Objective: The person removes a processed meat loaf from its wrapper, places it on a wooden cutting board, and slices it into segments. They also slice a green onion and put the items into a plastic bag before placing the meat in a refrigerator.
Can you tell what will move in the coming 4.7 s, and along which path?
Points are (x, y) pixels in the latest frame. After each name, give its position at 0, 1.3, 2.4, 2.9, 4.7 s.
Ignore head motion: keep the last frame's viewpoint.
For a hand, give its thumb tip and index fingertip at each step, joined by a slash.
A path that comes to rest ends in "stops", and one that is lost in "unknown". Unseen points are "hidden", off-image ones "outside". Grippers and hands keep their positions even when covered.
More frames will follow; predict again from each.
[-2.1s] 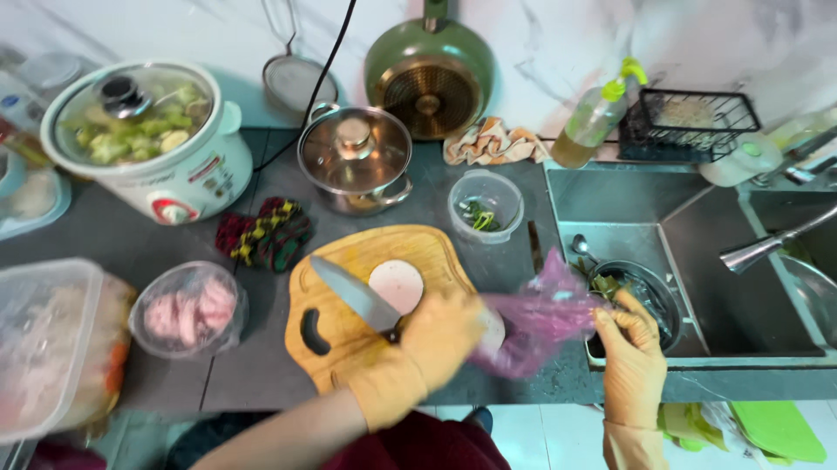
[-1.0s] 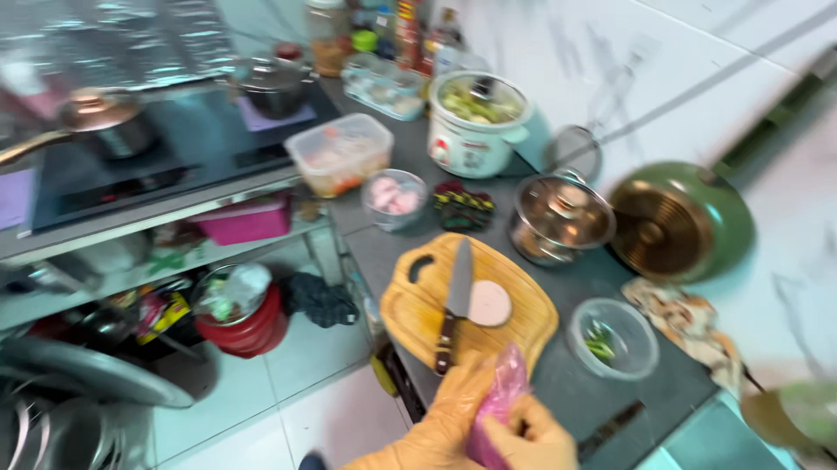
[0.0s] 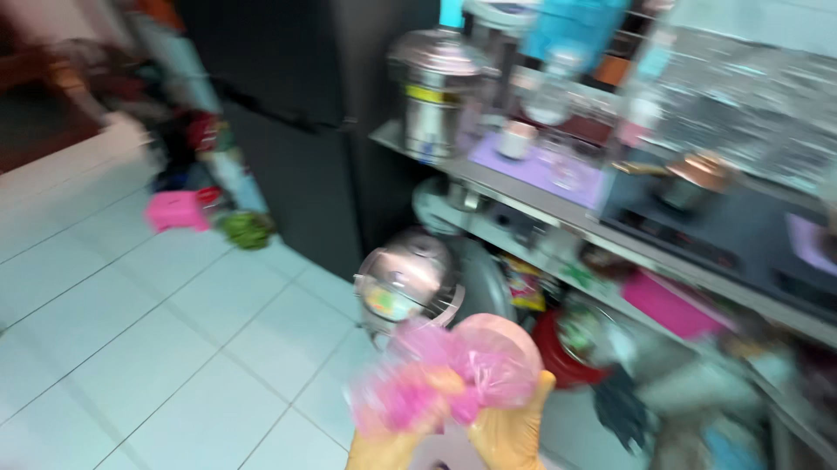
meat loaf in pink plastic bag: (464, 369) (105, 91) (125, 115) (220, 120) hidden
black lower refrigerator door: (298, 196) (298, 196) (236, 139) (207, 126) (247, 167)
left hand: (436, 418)/(451, 384) (93, 89)/(108, 96) (98, 127)/(120, 116) (217, 116)/(218, 124) (162, 131)/(177, 144)
right hand: (556, 385)/(478, 343) (209, 79)/(213, 71) (147, 117)/(164, 121) (167, 135)/(189, 136) (182, 172)/(172, 202)

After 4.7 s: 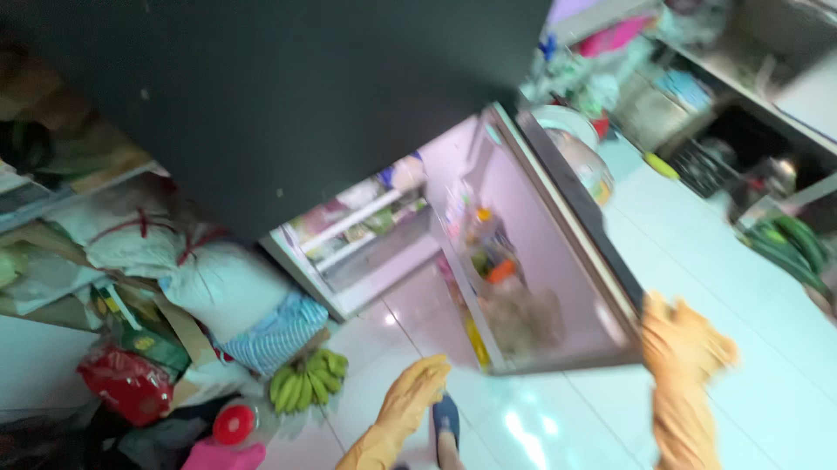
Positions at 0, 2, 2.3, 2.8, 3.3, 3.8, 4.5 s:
left hand: (445, 377)/(446, 366) outside outside outside outside outside outside
right hand: (657, 299)/(666, 331) outside unknown

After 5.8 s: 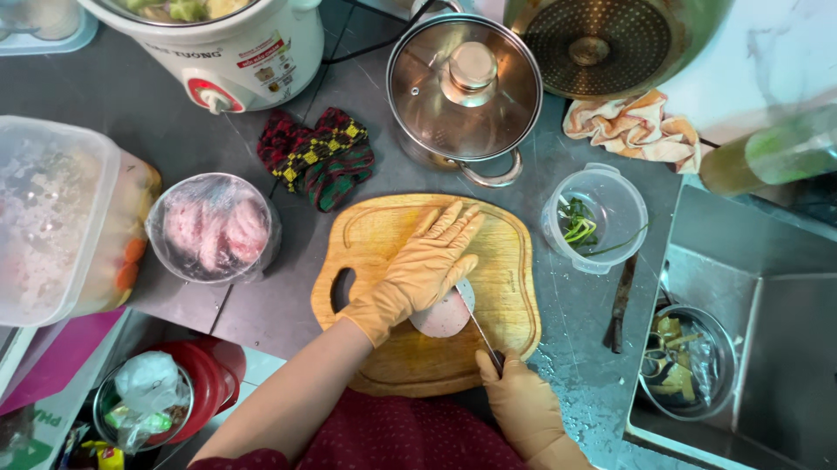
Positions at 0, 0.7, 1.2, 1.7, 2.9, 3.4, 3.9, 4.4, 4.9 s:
large kitchen knife: (476, 325) (476, 305) (471, 338) (469, 333) (468, 337) (451, 343) (459, 340) (460, 335) (447, 353)
left hand: (479, 267)/(486, 224) (462, 340)/(431, 270) (440, 283)/(427, 235) (444, 269)/(441, 229) (426, 274)/(422, 231) (433, 284)/(430, 243) (436, 279)/(435, 238) (434, 274)/(428, 230) (427, 288)/(417, 243)
right hand: (482, 371)/(507, 370) (492, 364)/(502, 365) (477, 387)/(495, 387) (474, 384)/(494, 386) (478, 393)/(495, 388) (461, 399)/(487, 397) (470, 400)/(479, 385) (492, 408)/(474, 378) (461, 408)/(478, 396)

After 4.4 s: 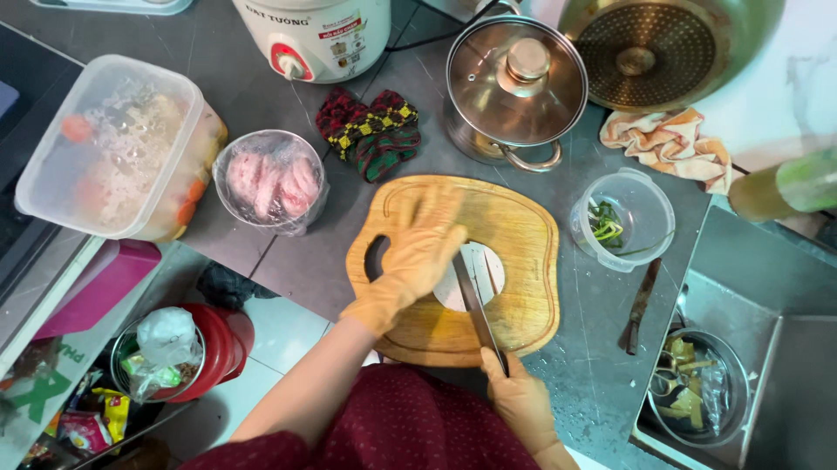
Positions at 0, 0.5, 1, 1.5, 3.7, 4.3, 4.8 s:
large kitchen knife: (476, 311) (465, 321) (464, 324) (470, 317) hidden (545, 354) (540, 348)
round slice of meat loaf: (471, 277) (471, 277) (471, 277) (471, 277) (495, 271) (483, 274) (478, 271)
left hand: (464, 239)/(463, 199) (455, 253)/(451, 211) (465, 247)/(464, 209) (456, 244)/(457, 206) (489, 306)/(492, 246) (486, 297)/(492, 275) (490, 302)/(492, 238)
right hand: (499, 385)/(485, 354) (473, 372)/(488, 368) (471, 397)/(466, 366) (485, 364)/(485, 378) unknown

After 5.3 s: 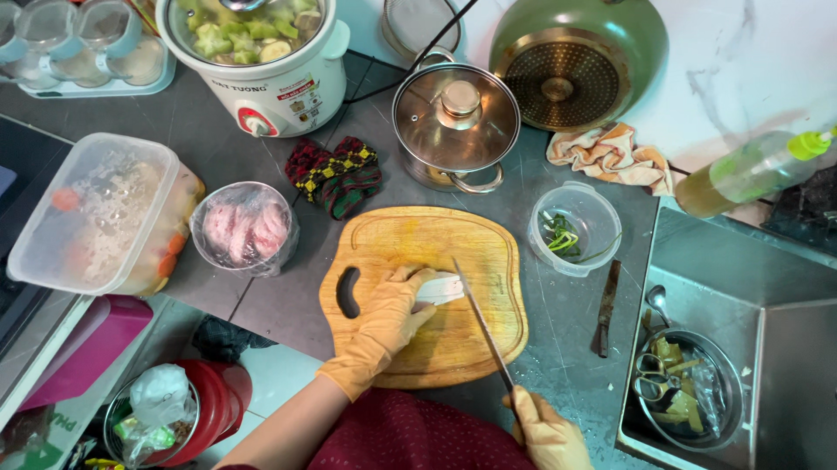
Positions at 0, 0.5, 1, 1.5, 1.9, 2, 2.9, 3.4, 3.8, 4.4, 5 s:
large kitchen knife: (489, 337) (468, 333) (464, 328) (459, 327) stops
left hand: (433, 316)/(438, 277) (437, 316)/(437, 283) (435, 311)/(438, 288) (433, 309)/(433, 284) (433, 309)/(432, 285) (433, 310)/(434, 285) (434, 312)/(426, 288) (432, 309)/(424, 290) (417, 291)/(419, 284) (417, 296)/(415, 270) (432, 311)/(423, 292)
right hand: (520, 393)/(506, 412) (494, 390)/(499, 406) (491, 391)/(500, 408) (486, 396)/(493, 401) (487, 392)/(491, 402) (487, 394)/(490, 402) (481, 383)/(484, 395) (484, 415)/(483, 382) (487, 390)/(484, 390) (483, 387)/(484, 392) (489, 398)/(482, 383)

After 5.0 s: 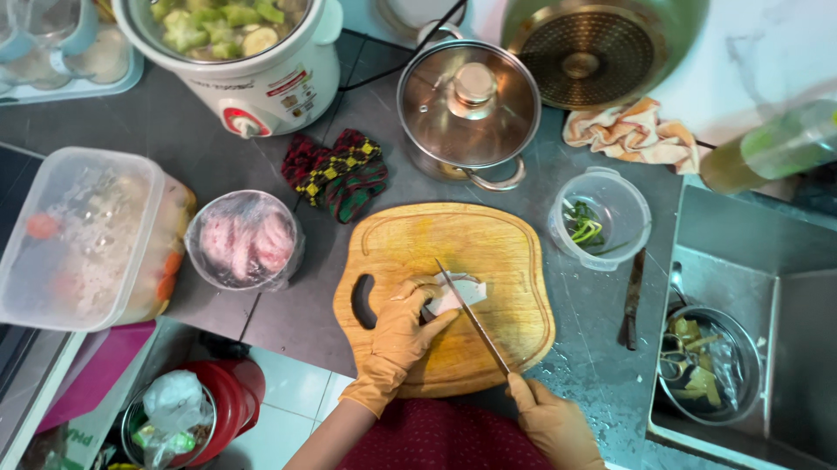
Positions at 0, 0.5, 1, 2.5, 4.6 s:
large kitchen knife: (479, 328) (485, 322) (484, 322) (529, 291) hidden
round slice of meat loaf: (458, 294) (451, 291) (447, 291) (479, 299) (468, 297)
green onion pieces: (582, 225) (582, 225) (582, 225) (582, 225) (579, 263)
left hand: (457, 320)/(446, 300) (454, 316)/(445, 299) (454, 317)/(444, 301) (491, 313)/(492, 285) (563, 292)/(581, 266)
right hand: (519, 402)/(510, 385) (545, 399)/(525, 370) (528, 375)/(530, 395) (544, 356)/(565, 336) unknown

